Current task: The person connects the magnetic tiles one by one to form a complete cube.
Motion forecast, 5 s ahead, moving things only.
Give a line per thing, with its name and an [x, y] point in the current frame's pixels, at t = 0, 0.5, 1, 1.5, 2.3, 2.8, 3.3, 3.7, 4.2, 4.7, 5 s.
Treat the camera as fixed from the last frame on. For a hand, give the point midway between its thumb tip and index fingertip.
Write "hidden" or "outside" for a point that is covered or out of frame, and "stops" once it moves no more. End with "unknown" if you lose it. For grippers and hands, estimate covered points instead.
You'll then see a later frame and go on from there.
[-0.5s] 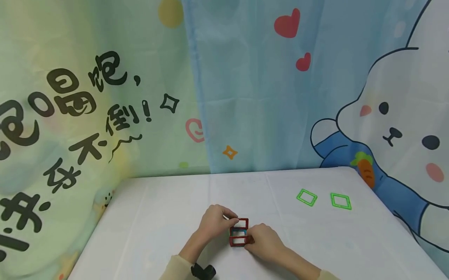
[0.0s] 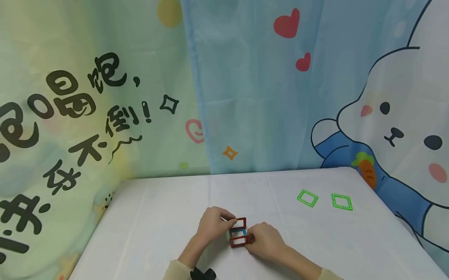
green square magnetic tile: [308, 198] [308, 198] [308, 198] [308, 198] [307, 199] [307, 197] [297, 199] [278, 205] [263, 210] [252, 214] [249, 218]
left hand: [250, 214] [246, 213] [243, 214] [243, 214] [243, 216] [244, 215] [242, 212] stops
right hand: [260, 238] [260, 236] [288, 211] [318, 194] [324, 196] [322, 194] [312, 193] [294, 200] [281, 205] [271, 210] [267, 212]

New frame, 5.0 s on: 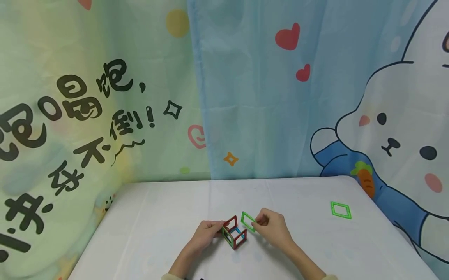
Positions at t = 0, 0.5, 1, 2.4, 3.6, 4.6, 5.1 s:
green square magnetic tile: [248, 222] [245, 225] [244, 226] [241, 227] [241, 230] stops
left hand: [240, 217] [240, 218] [240, 218] [241, 217] [249, 227] [246, 228] [245, 227]
right hand: [267, 218] [263, 220] [262, 221] [258, 217] [246, 213] [277, 200] [323, 193]

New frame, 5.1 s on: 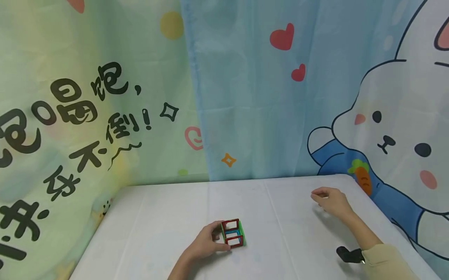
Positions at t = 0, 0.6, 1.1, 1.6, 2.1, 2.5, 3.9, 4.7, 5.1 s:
green square magnetic tile: [339, 208] [339, 209] [339, 208] [337, 213] [337, 212] [330, 211] [258, 210] [241, 216] [236, 223]
right hand: [321, 191] [349, 200] [349, 202] [346, 203] [344, 208] [337, 206] [270, 206] [254, 212] [249, 217]

